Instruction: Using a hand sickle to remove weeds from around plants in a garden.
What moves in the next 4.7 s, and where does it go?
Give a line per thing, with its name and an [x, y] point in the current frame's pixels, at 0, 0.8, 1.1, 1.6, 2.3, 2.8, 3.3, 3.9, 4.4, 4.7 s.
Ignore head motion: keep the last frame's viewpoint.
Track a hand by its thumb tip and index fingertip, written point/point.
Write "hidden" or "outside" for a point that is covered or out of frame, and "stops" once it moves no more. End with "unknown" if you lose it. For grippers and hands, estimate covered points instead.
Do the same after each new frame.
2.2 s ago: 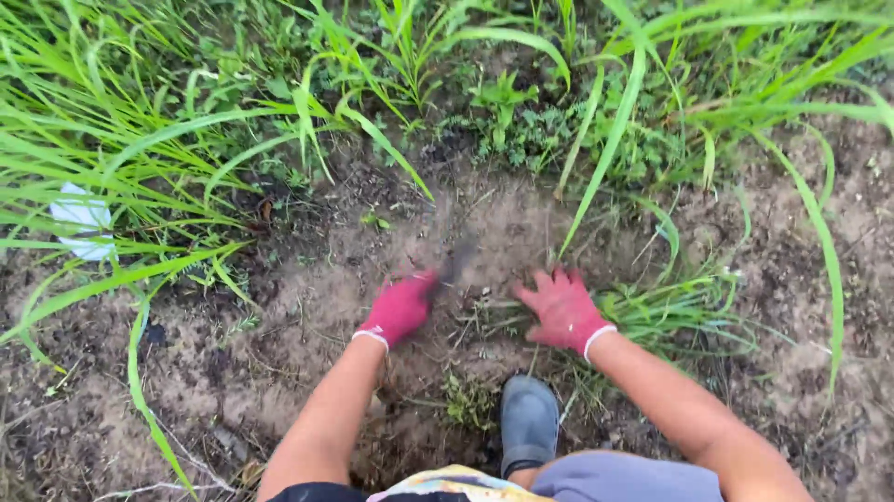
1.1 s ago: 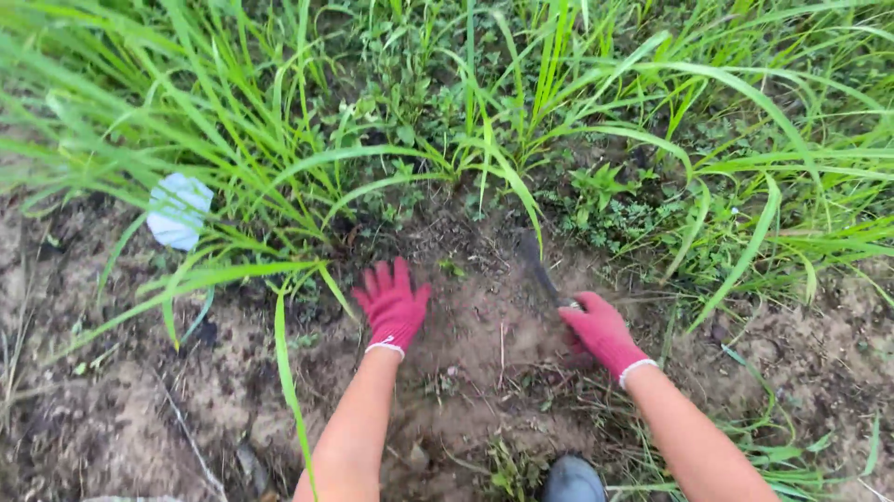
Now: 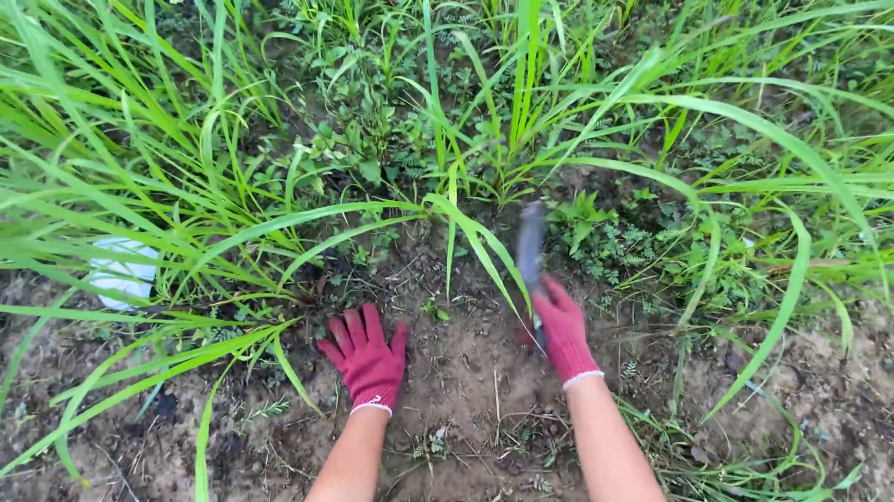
hand sickle with curved blade: [529, 251] [505, 255] [509, 239] [484, 289] [463, 302] [495, 270] [492, 264] [491, 246] [487, 256] [505, 249]
left hand: [403, 327]/[366, 305] [438, 302]/[400, 278] [438, 303]/[400, 278] [439, 301]/[401, 275] [425, 300]/[393, 275] [429, 315]/[411, 286] [382, 298]/[343, 277] stops
right hand: [521, 305]/[526, 282] [522, 304]/[525, 281] [508, 290]/[506, 283] [498, 311]/[494, 293] [490, 358]/[484, 329] [504, 302]/[512, 279] [496, 314]/[498, 291] [491, 295]/[493, 274] [488, 297]/[492, 277] [509, 285]/[513, 260]

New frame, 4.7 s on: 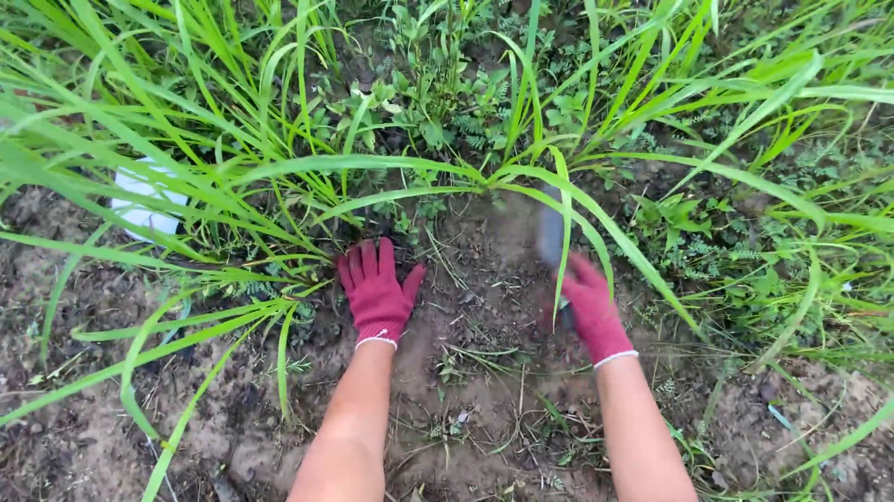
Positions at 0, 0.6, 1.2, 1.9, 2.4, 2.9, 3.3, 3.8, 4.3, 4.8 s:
hand sickle with curved blade: [550, 237] [564, 220] [549, 241] [581, 198] [521, 236] [570, 213] [514, 271] [479, 288] [431, 263] [464, 201]
tuft of long grass blades: [594, 123] [594, 123] [558, 292] [502, 300] [502, 300] [502, 300] [491, 339] [458, 360] stops
left hand: [421, 270]/[381, 241] [422, 269]/[381, 241] [421, 269]/[380, 240] [424, 269]/[384, 241] [425, 270]/[383, 241] [422, 268]/[381, 241] [420, 270]/[382, 242] [440, 359]/[430, 332] [373, 294]/[335, 264] [375, 291]/[335, 259]
right hand: [549, 276]/[556, 251] [568, 258]/[571, 238] [562, 252]/[561, 235] [564, 257]/[567, 232] [532, 271]/[536, 238] [554, 271]/[562, 243] [529, 306]/[527, 273] [516, 344]/[512, 309] [453, 292]/[447, 258] [470, 262]/[472, 237]

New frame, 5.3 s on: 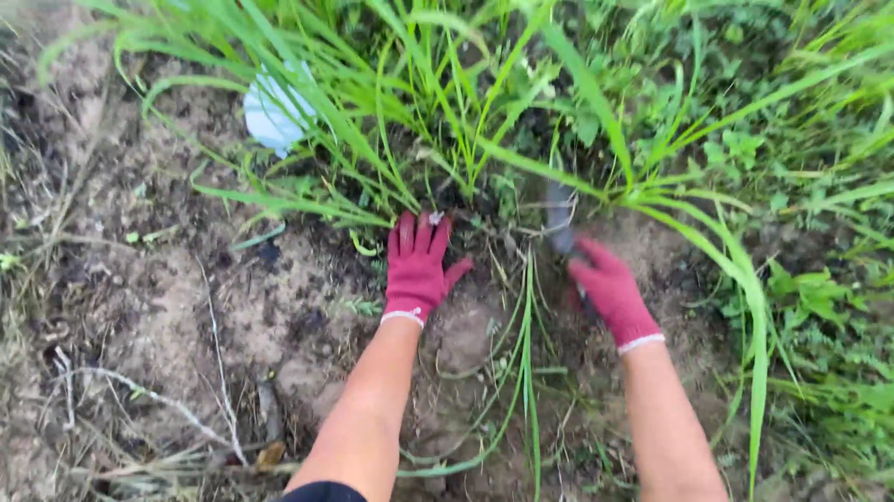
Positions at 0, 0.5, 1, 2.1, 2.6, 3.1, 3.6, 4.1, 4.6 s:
hand sickle with curved blade: [559, 216] [519, 260] [545, 234] [553, 208] [526, 232] [512, 290] [580, 321] [507, 293] [466, 239]
tuft of long grass blades: [527, 342] [527, 342] [527, 342] [527, 342] [527, 342] [527, 342] [534, 412] [527, 421] [548, 426]
left hand: [468, 268]/[445, 219] [469, 266]/[445, 218] [470, 261]/[446, 217] [468, 260]/[443, 219] [471, 265]/[446, 222] [471, 271]/[448, 226] [555, 355]/[525, 325] [496, 340]/[495, 324] [446, 295]/[444, 253]
right hand: [561, 279]/[565, 248] [539, 283]/[538, 252] [566, 281]/[570, 256] [555, 258]/[564, 228] [544, 286]/[539, 258] [532, 333]/[533, 297] [581, 383]/[591, 350] [493, 383]/[529, 331] [570, 342]/[593, 323]

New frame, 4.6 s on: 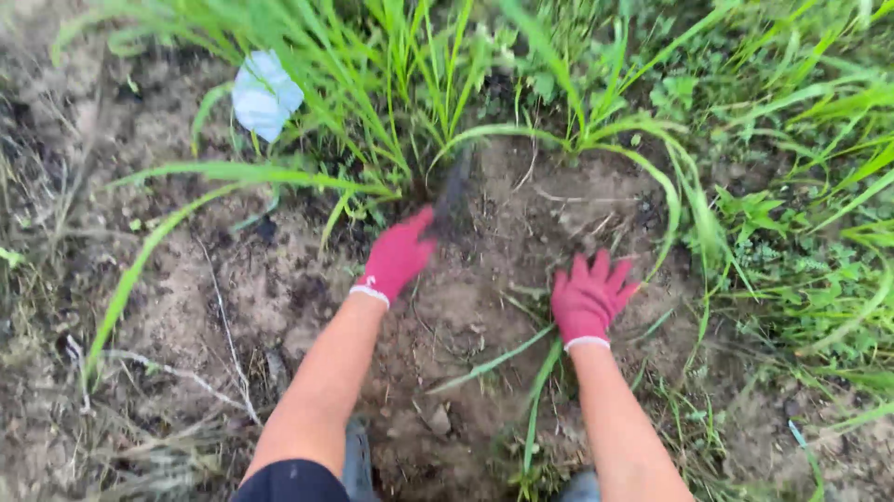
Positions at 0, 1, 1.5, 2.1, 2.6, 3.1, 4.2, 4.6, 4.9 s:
hand sickle with curved blade: [451, 192] [468, 230] [466, 213] [496, 225] [481, 249] [502, 218] [233, 251] [161, 195] [170, 194]
tuft of long grass blades: [542, 360] [582, 402] [573, 398] [599, 421] [639, 428] [658, 407] hidden hidden hidden
left hand: [437, 246]/[431, 208] [451, 273]/[443, 238] [458, 274]/[455, 238] [467, 268]/[469, 238] [469, 296]/[455, 265] [483, 270]/[485, 253] [232, 289]/[226, 276] [197, 235]/[165, 227] [218, 242]/[189, 225]
right hand: [554, 280]/[574, 261] [617, 301]/[640, 293] [609, 306]/[630, 304] [641, 350]/[658, 338] [708, 400]/[736, 400] [774, 372]/[788, 365] [541, 281]/[540, 266] [297, 271]/[288, 261] [313, 182]/[325, 184]

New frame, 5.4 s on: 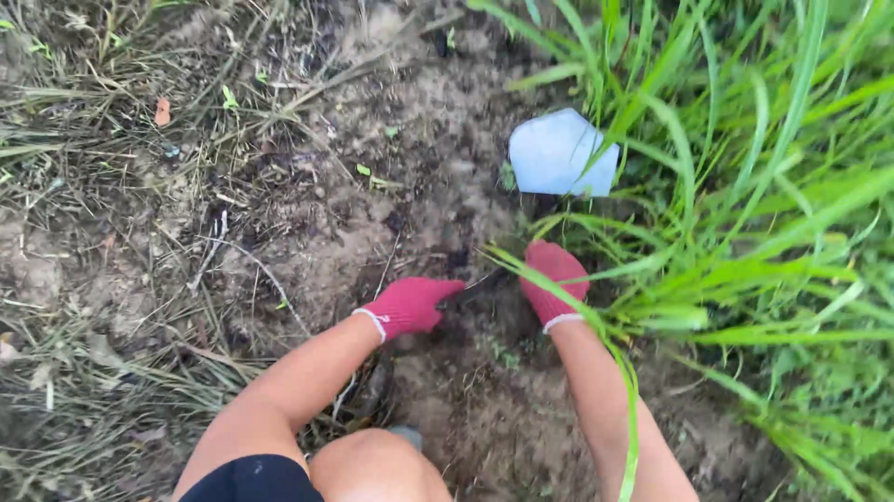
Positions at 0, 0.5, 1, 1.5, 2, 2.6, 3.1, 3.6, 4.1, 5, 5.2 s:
hand sickle with curved blade: [478, 286] [448, 137] [514, 225] [515, 175] [508, 113] [552, 189] [573, 225] [560, 197] [528, 269] [496, 305] [480, 294]
small clump of leafy weeds: [552, 237] [563, 243] [566, 256] [568, 240] [577, 247] [578, 302] [583, 315] [583, 320] [573, 321] [557, 364] [541, 388]
left hand: [433, 306]/[462, 273] [447, 214]/[444, 178] [472, 259]/[495, 226] [502, 231]/[507, 190] [511, 197]/[505, 153] [502, 231]/[523, 195] [517, 267]/[543, 237] [505, 262]/[536, 231] [472, 290]/[497, 261] [444, 312]/[474, 289] [439, 341]/[455, 304]
right hand: [533, 251]/[536, 257] [560, 266]/[566, 271] [569, 265]/[575, 262] [562, 260]/[568, 257] [599, 254]/[598, 256] [610, 311]/[604, 302] [605, 352]/[595, 318] [602, 361]/[598, 329] [596, 358]/[590, 330] [500, 390]/[518, 366] [530, 307]/[535, 298]

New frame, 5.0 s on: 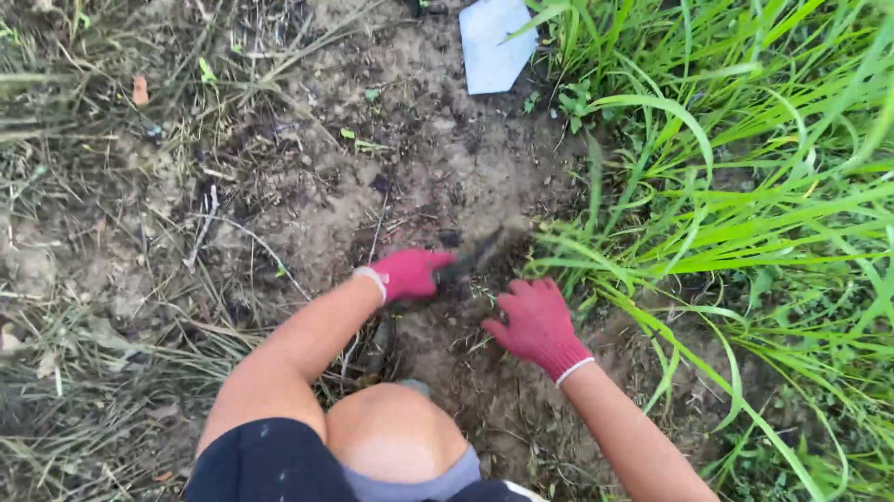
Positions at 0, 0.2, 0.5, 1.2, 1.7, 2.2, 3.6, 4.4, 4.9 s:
hand sickle with curved blade: [478, 254] [462, 245] [461, 146] [470, 145] [493, 209] [463, 210] [516, 157] [600, 265] [563, 164]
small clump of leafy weeds: [538, 300] [525, 324] [535, 324] [540, 326] [531, 360] [559, 337] [556, 358] stops
left hand: [429, 265]/[456, 242] [427, 291]/[439, 258] [455, 226]/[451, 189] [458, 225]/[462, 202] [451, 240]/[465, 215] [485, 270]/[460, 238] [529, 220]/[512, 184] [548, 270]/[569, 247] [559, 233]/[552, 195]
right hand: [486, 326]/[502, 303] [509, 250]/[514, 243] [555, 250]/[554, 258] [568, 267]/[565, 267] [495, 301]/[499, 261] [588, 277]/[583, 271] [599, 302]/[598, 294] stops

